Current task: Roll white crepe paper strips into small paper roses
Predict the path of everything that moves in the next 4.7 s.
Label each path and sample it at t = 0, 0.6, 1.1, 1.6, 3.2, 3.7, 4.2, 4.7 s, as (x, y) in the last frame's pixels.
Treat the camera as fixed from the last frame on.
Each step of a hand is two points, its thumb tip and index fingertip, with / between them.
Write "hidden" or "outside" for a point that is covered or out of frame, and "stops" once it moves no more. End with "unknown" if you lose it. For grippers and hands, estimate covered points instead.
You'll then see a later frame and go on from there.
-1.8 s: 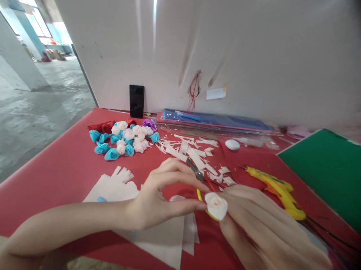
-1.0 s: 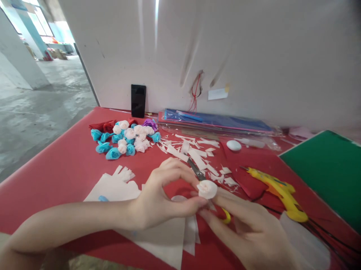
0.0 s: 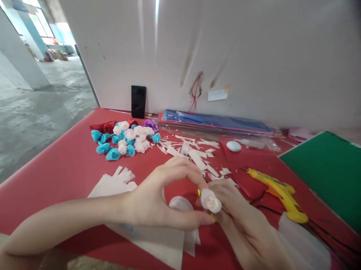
white crepe paper rose: (211, 201) (203, 212) (197, 216) (192, 219) (183, 224) (189, 219) (200, 214) (198, 207)
left hand: (214, 218)/(206, 199) (210, 218)/(203, 210) (204, 239)/(199, 217) (192, 232)/(193, 219) (188, 230)/(185, 232) (190, 220)/(193, 222) (204, 228)/(204, 212) (205, 217)/(203, 207)
right hand: (212, 200)/(208, 217) (219, 208)/(208, 227) (225, 217)/(207, 230) (215, 214)/(195, 233) unknown

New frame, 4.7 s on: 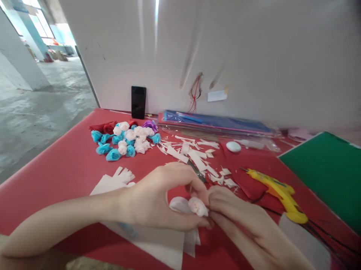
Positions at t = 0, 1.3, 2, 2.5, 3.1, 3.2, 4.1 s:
white crepe paper rose: (198, 208) (191, 203) (196, 206) (214, 212) (211, 212) (211, 213) (202, 215)
left hand: (205, 217)/(203, 207) (188, 206)/(196, 211) (191, 208)/(200, 207) (213, 226)/(214, 204) (206, 207)/(205, 213) (206, 209)/(205, 215) (208, 208)/(200, 213)
right hand: (211, 203)/(207, 231) (210, 198)/(188, 199) (205, 202)/(199, 219) (215, 198)/(198, 196) (219, 199)/(198, 194) (218, 200)/(197, 194) (213, 197)/(191, 198)

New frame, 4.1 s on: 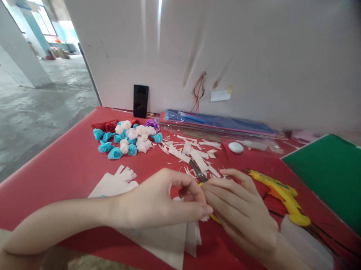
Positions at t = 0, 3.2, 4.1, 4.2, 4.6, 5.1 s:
white crepe paper rose: (205, 216) (211, 199) (203, 192) (205, 195) (214, 221) (215, 221)
right hand: (216, 198)/(194, 198) (208, 196)/(199, 206) (200, 206)/(193, 217) (198, 212)/(195, 223) (216, 251)/(206, 251) (199, 240)/(204, 262)

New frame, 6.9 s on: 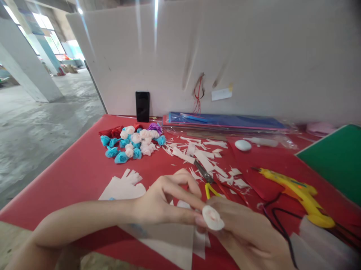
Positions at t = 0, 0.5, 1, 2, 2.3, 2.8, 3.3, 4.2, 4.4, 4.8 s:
white crepe paper rose: (213, 218) (213, 217) (212, 218) (198, 183) (180, 193) (177, 194) (178, 194) (205, 199) (226, 199) (234, 228)
white crepe paper petal: hidden hidden hidden (187, 209) (187, 209) (169, 199) (164, 199) (188, 197) (206, 189) (217, 209)
left hand: (211, 226)/(225, 211) (208, 223)/(219, 224) (211, 215)/(214, 217) (166, 197)/(165, 201) (166, 199)/(166, 200) (164, 195)/(166, 198) (165, 186)/(170, 187) (186, 185)/(188, 179) (206, 191)/(209, 172) (214, 200)/(227, 200)
right hand: (210, 218)/(205, 236) (210, 218)/(204, 236) (212, 213)/(199, 214) (195, 191)/(196, 210) (179, 203)/(182, 214) (177, 204)/(178, 211) (176, 205)/(176, 215) (194, 207)/(190, 220) (209, 202)/(199, 206) (222, 211)/(212, 216)

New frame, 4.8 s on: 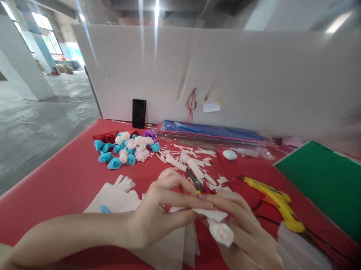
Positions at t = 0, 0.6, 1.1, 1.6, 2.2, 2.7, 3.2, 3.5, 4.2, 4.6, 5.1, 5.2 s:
white crepe paper rose: (221, 232) (219, 225) (204, 204) (200, 194) (205, 202) (209, 200) (211, 199) (210, 201) (210, 204) (210, 210) (209, 216) (210, 216)
white crepe paper petal: (205, 214) (211, 214) (204, 195) (200, 186) (202, 192) (201, 193) (201, 198) (200, 201) (199, 208) stops
left hand: (204, 206)/(215, 206) (210, 219)/(221, 214) (204, 205)/(213, 208) (199, 201)/(204, 210) (201, 208)/(212, 209) (200, 204)/(210, 205) (197, 203)/(202, 191) (202, 213)/(201, 200) (205, 215)/(198, 215) (210, 215)/(197, 212) (214, 224)/(204, 218) (213, 222)/(204, 216)
right hand: (211, 217)/(202, 221) (208, 215)/(198, 220) (197, 206)/(195, 213) (208, 202)/(204, 191) (202, 205)/(203, 218) (204, 206)/(195, 210) (202, 207)/(196, 198) (201, 207)/(199, 221) (201, 216)/(200, 230) (200, 213)/(189, 210) (198, 217)/(187, 213) (199, 219)/(188, 212)

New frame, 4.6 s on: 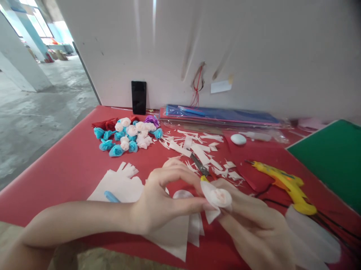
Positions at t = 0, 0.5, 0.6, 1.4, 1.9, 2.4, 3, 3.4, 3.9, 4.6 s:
white crepe paper rose: (221, 197) (221, 204) (222, 204) (224, 208) (226, 215) (223, 215) (217, 206) (217, 207) (201, 203) (190, 195)
white crepe paper petal: (210, 198) (210, 198) (210, 197) (212, 202) (214, 207) (214, 207) (208, 199) (208, 200) (213, 204) (203, 199)
left hand: (222, 203)/(206, 200) (227, 214)/(214, 206) (226, 211)/(213, 204) (219, 208)/(206, 203) (220, 218)/(212, 209) (218, 220)/(213, 210) (212, 210)/(209, 200) (215, 212)/(205, 205) (200, 207)/(205, 181) (195, 203)/(211, 185)
right hand: (209, 199)/(197, 198) (207, 205)/(194, 201) (208, 207)/(195, 199) (209, 207)/(196, 200) (207, 211)/(194, 214) (214, 217)/(202, 227) (206, 207)/(197, 211) (210, 206)/(199, 220) (218, 204)/(210, 208) (213, 202)/(207, 203)

